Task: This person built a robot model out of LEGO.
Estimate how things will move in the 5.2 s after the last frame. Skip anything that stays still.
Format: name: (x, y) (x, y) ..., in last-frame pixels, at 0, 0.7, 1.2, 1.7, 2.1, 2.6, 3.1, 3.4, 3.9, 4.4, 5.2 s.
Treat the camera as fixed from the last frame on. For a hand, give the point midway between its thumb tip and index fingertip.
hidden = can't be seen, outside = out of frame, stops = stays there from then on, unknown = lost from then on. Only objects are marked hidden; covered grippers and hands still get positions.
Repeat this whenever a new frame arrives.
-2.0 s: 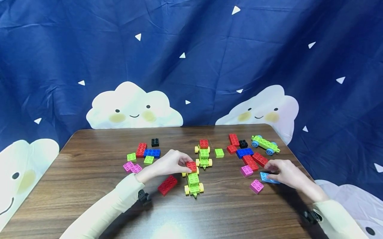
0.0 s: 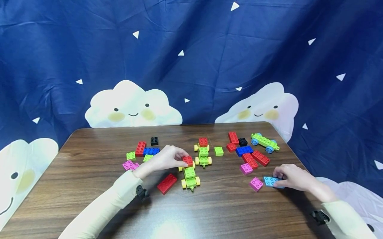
green toy car with yellow wheels and red brick: (190, 175) (189, 174) (189, 174) (189, 174) (189, 172) (187, 166) (186, 161) (186, 159) stops
light blue flat plate: (273, 182) (273, 194) (266, 199) (241, 200) (227, 193) (220, 191) (212, 187) (209, 186) (204, 184) (202, 184) (201, 183)
left hand: (193, 162) (193, 161) (193, 161) (192, 160) (192, 159) (191, 153) (190, 148) (190, 146) (190, 144) (185, 147) (177, 180)
right hand: (278, 182) (284, 193) (277, 201) (252, 201) (237, 193) (229, 192) (221, 188) (217, 186) (212, 184) stops

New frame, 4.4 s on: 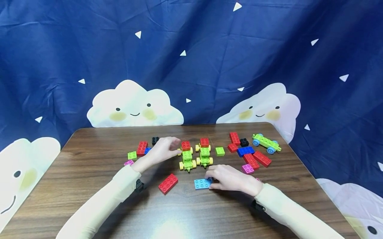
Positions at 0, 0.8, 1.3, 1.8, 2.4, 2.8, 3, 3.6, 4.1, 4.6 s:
long red brick: (168, 183) (168, 183) (169, 182) (175, 179) (185, 180) (187, 181) stops
left hand: (186, 147) (178, 180) (176, 181) (182, 177) (193, 180) (196, 181) stops

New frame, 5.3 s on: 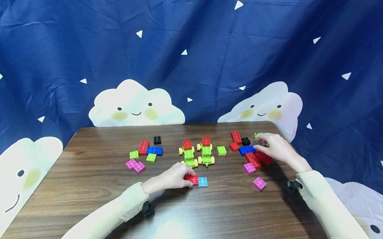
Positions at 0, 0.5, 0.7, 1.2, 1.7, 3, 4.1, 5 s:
long red brick: (264, 158) (264, 158) (263, 158) (263, 152) (249, 152) (207, 179) stops
left hand: (199, 180) (199, 181) (199, 181) (199, 181) (199, 181) (199, 181) (188, 181) (188, 181)
right hand: (258, 145) (265, 155) (265, 156) (265, 151) (251, 150) (210, 179) (207, 181) (207, 181)

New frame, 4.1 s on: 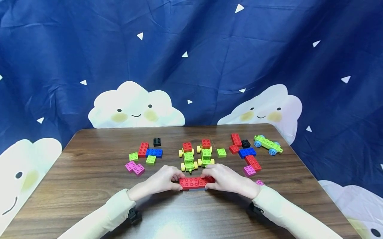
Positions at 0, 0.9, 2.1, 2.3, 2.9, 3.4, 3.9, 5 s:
light blue flat plate: (197, 189) (197, 189) (197, 189) (197, 189) (197, 189) (197, 189) (198, 189) (203, 174)
long red brick: (189, 183) (188, 183) (188, 184) (188, 184) (189, 185) (189, 184) (190, 185) (195, 168)
long red brick: (206, 182) (205, 181) (205, 182) (205, 182) (205, 182) (205, 182) (206, 182) (214, 168)
left hand: (188, 183) (188, 184) (186, 164) (186, 151) (190, 146) (190, 148) (188, 151) (185, 153)
right hand: (207, 183) (207, 184) (207, 183) (207, 183) (207, 183) (207, 183) (208, 183) (215, 168)

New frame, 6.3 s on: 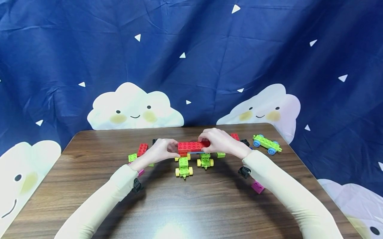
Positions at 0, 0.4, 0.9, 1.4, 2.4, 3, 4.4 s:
right hand: (205, 146) (205, 146) (205, 147) (208, 148) (216, 140) (212, 142) (211, 145)

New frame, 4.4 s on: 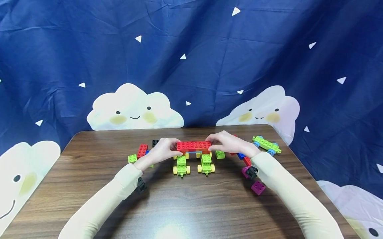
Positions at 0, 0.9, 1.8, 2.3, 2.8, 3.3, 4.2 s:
left hand: (187, 149) (186, 146) (187, 146) (185, 146) (185, 146) (184, 146) (161, 138)

